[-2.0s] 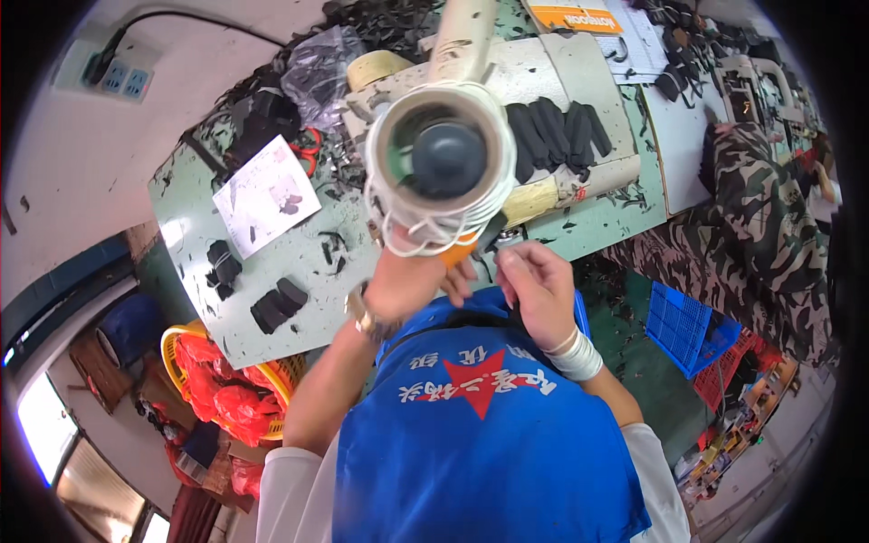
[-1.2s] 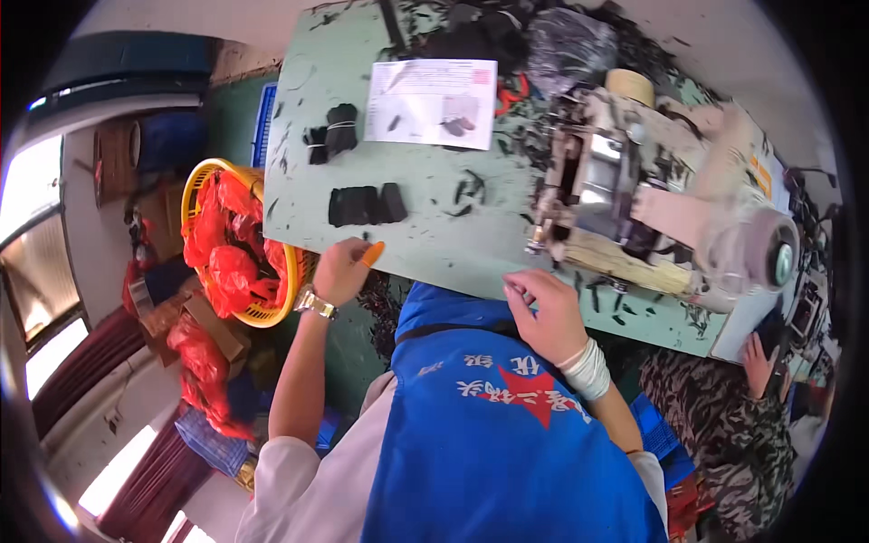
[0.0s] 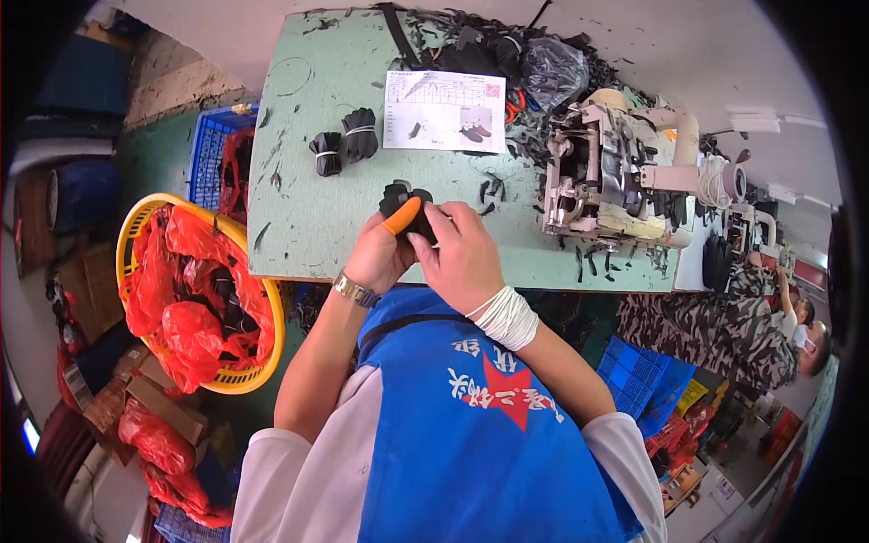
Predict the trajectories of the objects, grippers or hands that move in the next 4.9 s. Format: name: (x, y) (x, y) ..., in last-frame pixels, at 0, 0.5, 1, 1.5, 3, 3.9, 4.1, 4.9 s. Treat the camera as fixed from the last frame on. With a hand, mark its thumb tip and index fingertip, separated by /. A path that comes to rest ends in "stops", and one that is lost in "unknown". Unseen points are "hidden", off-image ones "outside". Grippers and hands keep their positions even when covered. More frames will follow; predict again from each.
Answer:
stack of black fabric strips: (406, 210) (415, 230) (419, 230) (427, 229) (435, 257) (430, 237) (442, 245) (441, 218)
left hand: (407, 204)/(425, 201) (426, 223)/(439, 214) (438, 236)/(437, 215) (447, 247)/(449, 220) (430, 295)/(466, 260) (474, 268)/(468, 258) (477, 274)/(477, 263) (441, 225)/(474, 213)
right hand: (419, 237)/(431, 205) (441, 237)/(436, 235) (449, 246)/(440, 240) (447, 254)/(446, 243) (474, 286)/(463, 242) (469, 271)/(467, 244) (473, 274)/(466, 236) (457, 266)/(464, 248)

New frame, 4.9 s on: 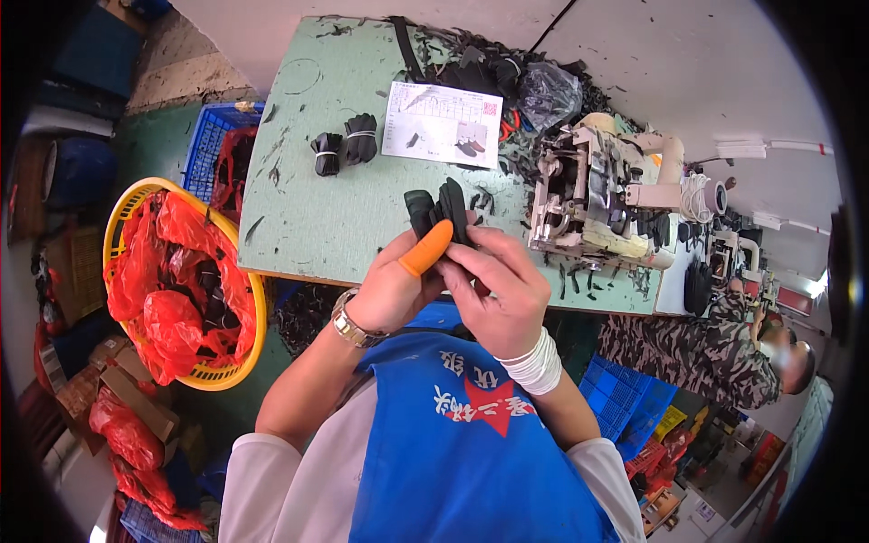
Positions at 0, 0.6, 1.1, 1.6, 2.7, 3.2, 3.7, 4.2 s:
stack of black fabric strips: (439, 214) (440, 224) (443, 240) (454, 284) (586, 269) (590, 251) (588, 249) (604, 250)
left hand: (437, 224)/(468, 217) (447, 240)/(466, 228) (450, 261)/(463, 255) (461, 301)/(469, 300) (601, 256)/(601, 240) (591, 232)/(589, 241) (604, 225)/(588, 232) (612, 218)/(600, 226)
right hand: (449, 264)/(458, 245) (454, 270)/(462, 261) (457, 270)/(471, 248) (471, 315)/(452, 288) (598, 283)/(575, 278) (620, 247)/(611, 247) (613, 231)/(618, 220) (615, 237)/(616, 230)

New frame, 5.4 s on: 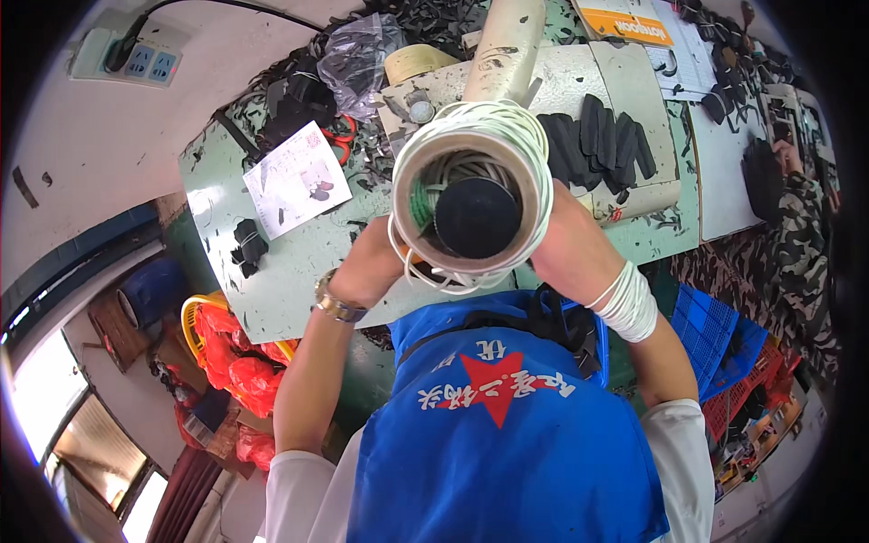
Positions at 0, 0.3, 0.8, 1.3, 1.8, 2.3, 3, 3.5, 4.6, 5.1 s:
stack of black fabric strips: (439, 271) (436, 269) (461, 309) (482, 342) (437, 261) (435, 256) (444, 261) (443, 255) (520, 267) (513, 317)
left hand: (423, 219)/(437, 216) (438, 237)/(433, 226) (435, 234)/(438, 229) (471, 348)/(478, 328) (439, 237)/(437, 243) (432, 222)/(434, 233) (433, 232)/(444, 233) (442, 229)/(442, 234) (540, 269)/(557, 261) (532, 337)/(541, 302)
right hand: (523, 227)/(518, 216) (516, 229)/(505, 213) (526, 230)/(518, 215) (581, 220)/(569, 189) (525, 259)/(523, 233) (549, 231)/(539, 204) (537, 228)/(524, 207) (532, 229)/(521, 211) (540, 308)/(563, 260) (520, 279)/(509, 270)

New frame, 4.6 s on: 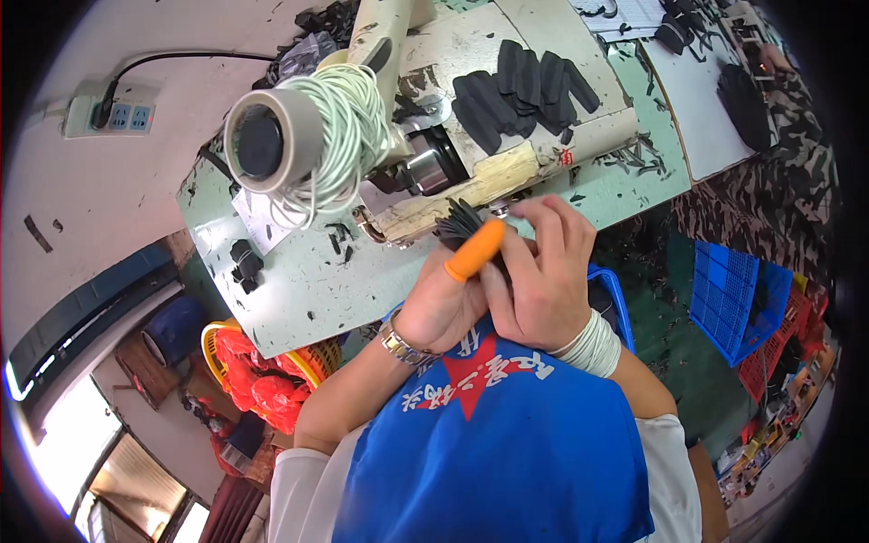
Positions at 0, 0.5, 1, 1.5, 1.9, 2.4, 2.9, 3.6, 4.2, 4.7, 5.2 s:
stack of black fabric strips: (463, 228) (468, 282) (403, 247) (402, 248) (410, 241) (414, 253) (419, 265) (402, 243) (387, 252) (396, 247) (401, 252)
left hand: (480, 225)/(507, 217) (492, 299)/(501, 263) (392, 220)/(401, 211) (363, 219)/(373, 208) (369, 219)/(379, 217) (373, 221)/(378, 197) (395, 216)/(395, 199) (388, 209)/(403, 219) (368, 219)/(383, 228) (371, 224)/(381, 225) (362, 211)/(375, 218)
right hand: (498, 268)/(505, 212) (464, 239)/(455, 235) (473, 192)/(470, 171) (503, 138)/(503, 118) (482, 193)/(483, 187) (499, 197)/(488, 176) (444, 206)/(437, 199) (464, 198)/(457, 184) (470, 209)/(464, 194) (523, 122)/(527, 105) (444, 202)/(443, 185)

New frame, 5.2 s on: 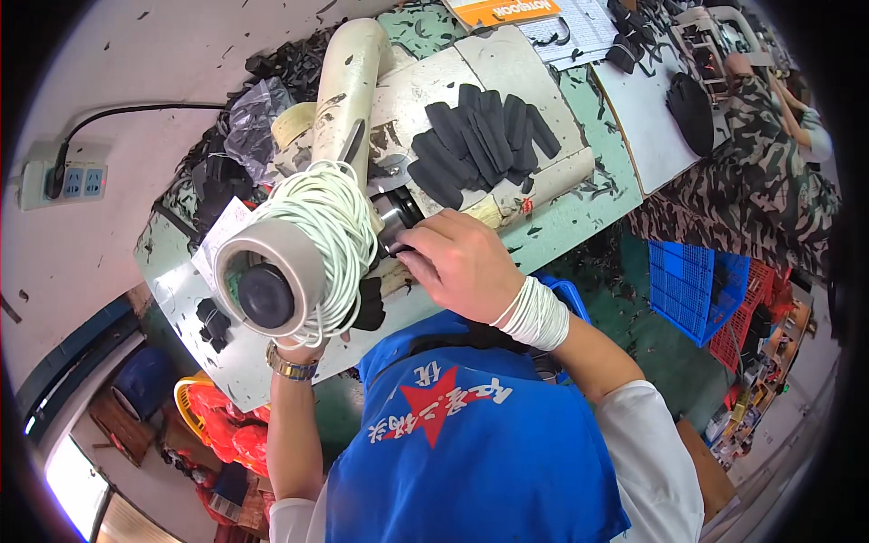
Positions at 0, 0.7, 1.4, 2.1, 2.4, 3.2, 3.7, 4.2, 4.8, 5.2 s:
stack of black fabric strips: (369, 305) (393, 305) (386, 319) hidden hidden hidden hidden hidden hidden hidden
pile of black fabric strips: (481, 143) (481, 143) (481, 143) (481, 143) (481, 143) (481, 143) (455, 134) (481, 99) (442, 402) (470, 426)
left hand: (327, 269)/(340, 273) (372, 267)/(377, 264) (336, 282)/(333, 262) (329, 294)/(346, 281) (339, 280)/(365, 288) (348, 279)/(362, 295) (368, 308)/(377, 301) (379, 329)/(386, 317) (473, 413)/(413, 293) (486, 461)/(475, 369)
right hand: (411, 261)/(409, 244) (420, 253)/(418, 226) (457, 252)/(455, 238) (466, 221)/(478, 214) (445, 233)/(450, 224) (460, 205)/(461, 196) (438, 156)/(526, 81) (477, 116)/(498, 98) (439, 402)/(417, 385) (488, 458)/(444, 418)

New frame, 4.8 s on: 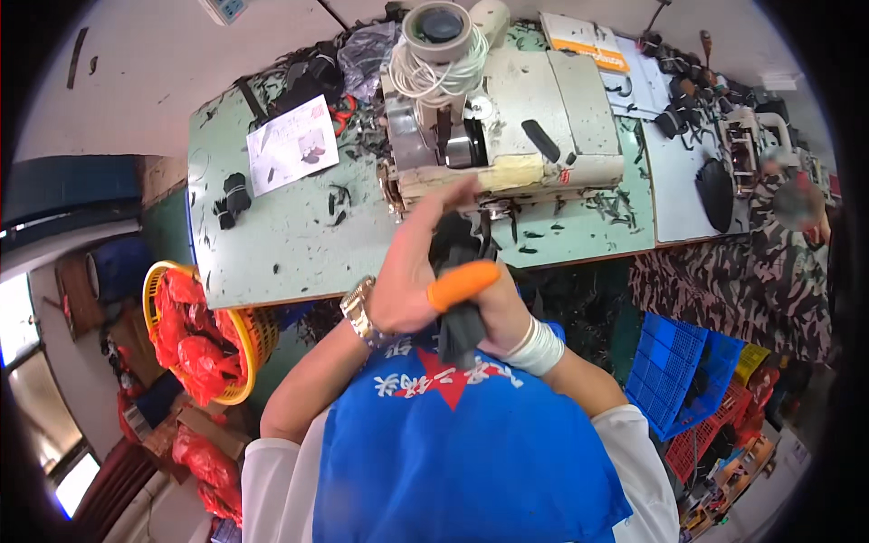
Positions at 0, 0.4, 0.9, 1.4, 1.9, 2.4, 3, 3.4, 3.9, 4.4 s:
pile of black fabric strips: (459, 271) (472, 319) (485, 284) (499, 266) (498, 293) (531, 136) (581, 169) (518, 151) (369, 266) (239, 338)
single black fabric strip: (540, 140) (540, 140) (540, 140) (540, 140) (540, 140) (540, 140) (540, 140) (453, 193) (330, 278) hidden
left hand: (491, 279)/(466, 173) (480, 363)/(492, 269) (483, 249)/(490, 241) (482, 301)/(509, 286) (499, 280)/(518, 239) (432, 264)/(434, 245) (432, 260)/(430, 244) (448, 271)/(442, 253) (306, 260)/(309, 272) (234, 329)/(265, 305)
right hand: (453, 279)/(436, 258) (481, 365)/(439, 324) (468, 326)/(456, 307) (498, 263)/(464, 250) (494, 320)/(448, 294) (537, 147)/(546, 131) (548, 172)/(571, 163) (522, 158)/(527, 138) (361, 270)/(349, 253) (234, 355)/(239, 328)

